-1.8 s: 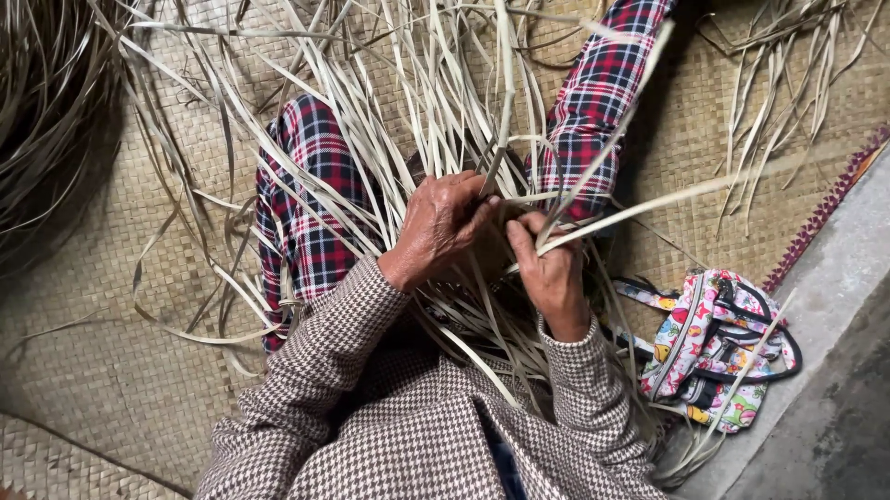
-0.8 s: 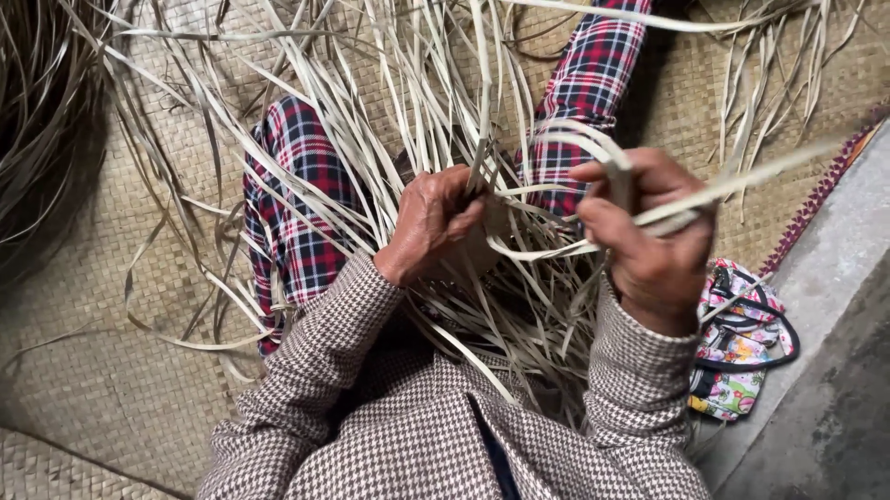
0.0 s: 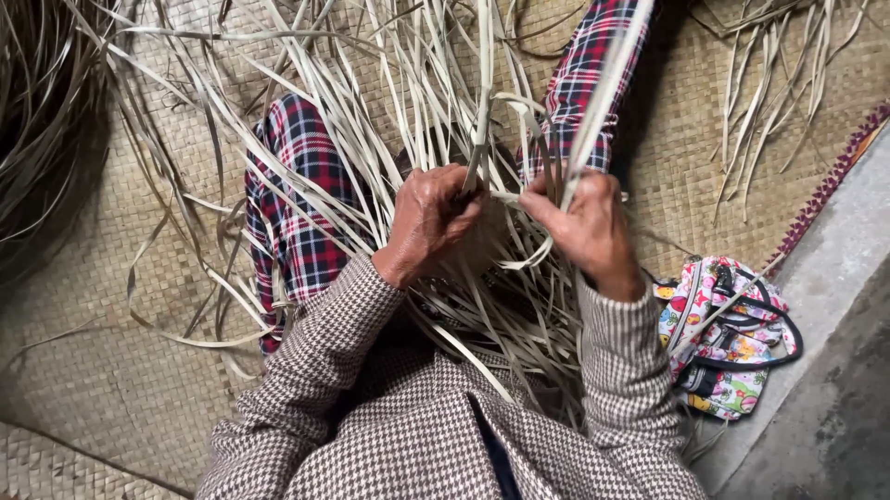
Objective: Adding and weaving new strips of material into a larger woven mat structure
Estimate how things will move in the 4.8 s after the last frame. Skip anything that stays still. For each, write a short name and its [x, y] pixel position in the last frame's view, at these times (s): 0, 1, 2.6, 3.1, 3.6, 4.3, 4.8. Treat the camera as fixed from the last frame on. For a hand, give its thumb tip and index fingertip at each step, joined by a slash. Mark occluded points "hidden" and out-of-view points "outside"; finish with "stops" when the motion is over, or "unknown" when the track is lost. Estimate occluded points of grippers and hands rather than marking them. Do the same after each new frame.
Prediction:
partly woven straw mat with loose strip ends: [476, 247] [473, 251] [467, 224] [461, 229] [488, 223] [456, 250] [444, 253]
left hand: [481, 195]/[479, 196] [489, 192]/[473, 199] outside [443, 194]/[418, 170] [470, 172]/[458, 180] [388, 316]/[383, 306] [287, 299]/[289, 305]
right hand: [523, 201]/[532, 203] [489, 256]/[500, 252] [462, 284]/[479, 241] [464, 285]/[473, 244] unknown

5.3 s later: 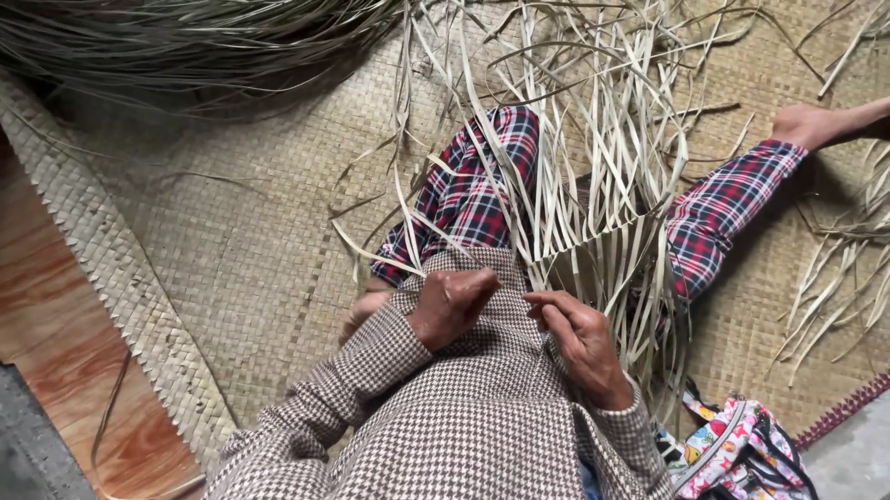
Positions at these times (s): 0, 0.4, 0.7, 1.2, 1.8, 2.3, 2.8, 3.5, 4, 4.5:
long pale straw strip: [424, 275] [503, 295] [550, 320] [583, 304] [547, 281] [558, 288] [403, 226] [621, 298] [810, 337] [650, 308]
left hand: [496, 280]/[489, 292] [541, 326]/[544, 332] [530, 321]/[531, 324] [495, 283]/[483, 292] [513, 281]/[501, 287] [510, 270]/[507, 271] [488, 231]/[481, 212] [579, 286]/[578, 289] [573, 230]/[573, 198] [644, 318]/[662, 338]
right hand: [545, 309]/[525, 298] [511, 293]/[502, 292] [621, 286]/[623, 277] [861, 368]/[859, 364] [589, 298]/[595, 289] [624, 320]/[618, 315] unknown

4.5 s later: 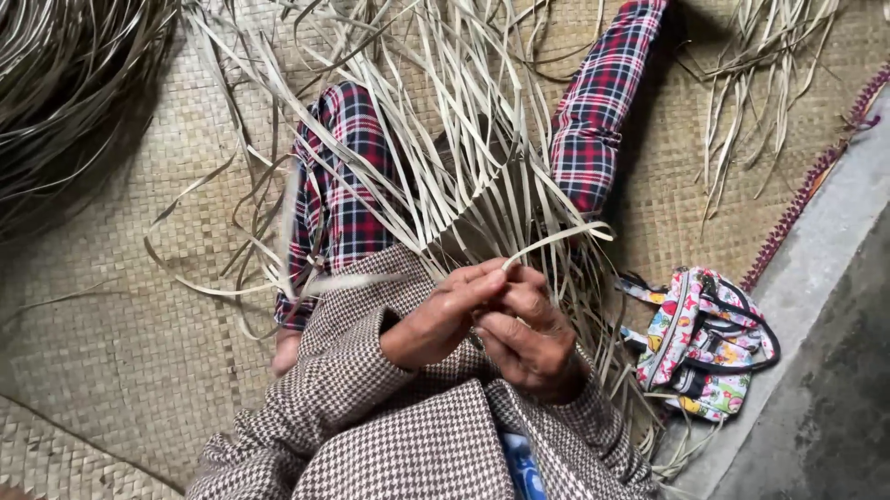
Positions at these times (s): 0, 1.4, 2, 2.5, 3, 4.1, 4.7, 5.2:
long pale straw strip: [506, 267] [440, 245] [462, 252] [490, 218] [521, 271] [492, 166] hidden hidden
left hand: [503, 281]/[535, 284] [300, 64]/[320, 85] [314, 73]/[321, 92] [309, 72]/[321, 97] unknown
right hand: [476, 319]/[470, 316] [555, 395]/[545, 386] [675, 458]/[656, 461] [703, 422]/[696, 432] [608, 256]/[604, 255] [504, 164]/[506, 163] [510, 173]/[511, 175] [512, 175]/[512, 176]

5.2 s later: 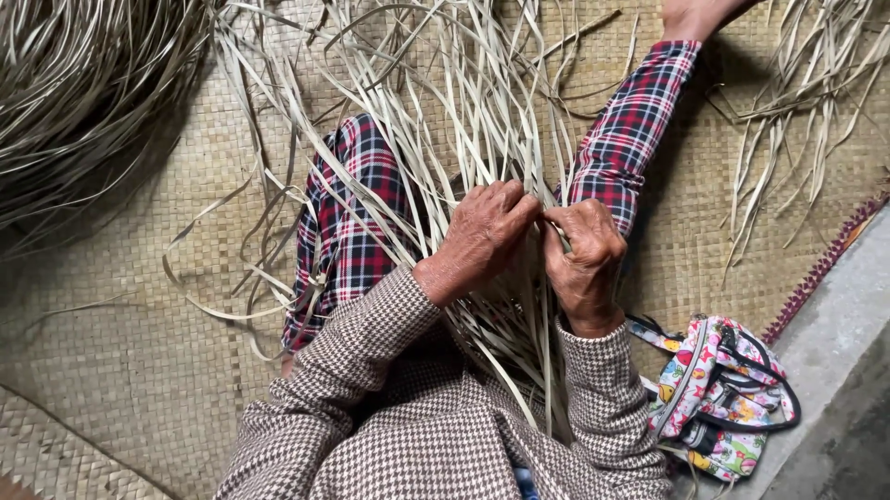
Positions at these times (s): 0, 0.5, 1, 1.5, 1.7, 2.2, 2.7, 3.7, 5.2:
partly woven straw mat with loose strip ends: [517, 261] [520, 270] [519, 276] [488, 265] stops
left hand: [535, 212]/[529, 211] [546, 222]/[539, 216] [548, 246]/[555, 260] [438, 86]/[447, 95] [413, 54]/[420, 60] [387, 28]/[396, 32] [382, 30]/[392, 40] [382, 56]/[391, 59] outside
right hand: [541, 214]/[541, 217] [550, 216]/[550, 219] [534, 276]/[535, 281] [509, 410]/[519, 416] [521, 454]/[532, 463] [530, 465]/[538, 472] [563, 477]/[566, 487] [624, 493]/[626, 499] [619, 385]/[617, 382]

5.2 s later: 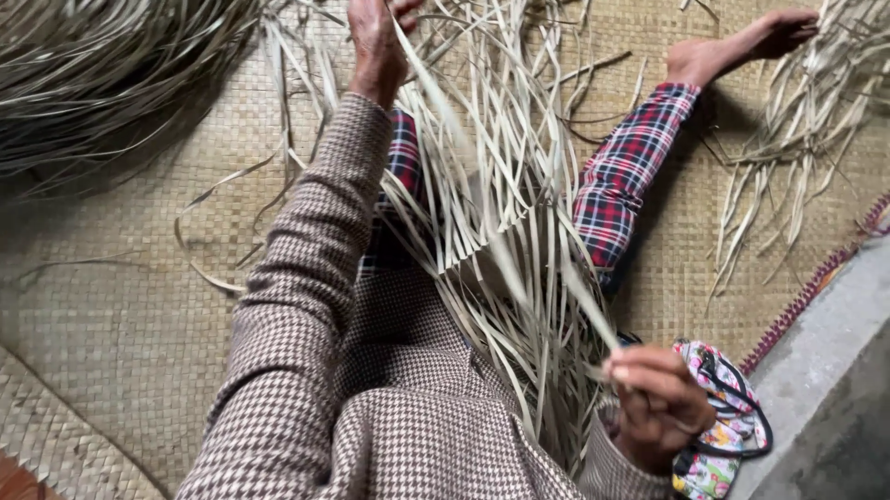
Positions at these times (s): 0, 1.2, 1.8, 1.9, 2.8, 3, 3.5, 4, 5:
partly woven straw mat with loose strip ends: [501, 257] [510, 245] [507, 249] [507, 249] [505, 250] [507, 250] [512, 248] [511, 249] [521, 249]
left hand: outside [525, 203]/[516, 206] [516, 208]/[502, 213] [517, 209]/[506, 213] [519, 208]/[506, 213] [517, 200]/[511, 206] [529, 196]/[526, 193] [520, 208]/[515, 210] [526, 212]/[529, 211]
right hand: [621, 378]/[620, 374] [542, 196]/[547, 195] [735, 201]/[745, 213] [637, 217]/[646, 226] [520, 205]/[529, 206] [524, 204]/[534, 208] [528, 203]/[540, 209] [544, 196]/[549, 192] [554, 206]/[543, 203]

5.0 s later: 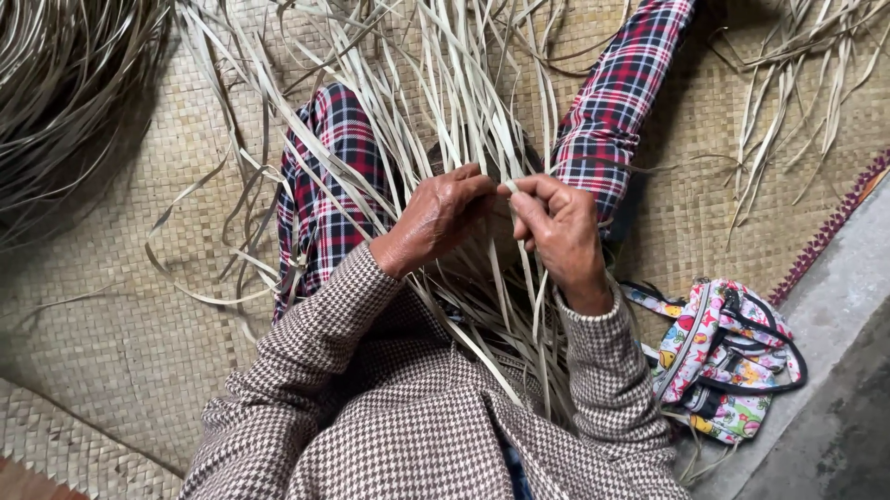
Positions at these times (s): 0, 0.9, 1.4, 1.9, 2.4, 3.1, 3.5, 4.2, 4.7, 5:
right hand: [513, 196]/[502, 193] [500, 172]/[503, 171] [510, 230]/[510, 232] [576, 259]/[590, 247] [519, 218]/[510, 215] [534, 193]/[520, 183] [519, 201]/[513, 193] [520, 236]/[523, 236] [668, 220]/[698, 211] [642, 250]/[816, 195]

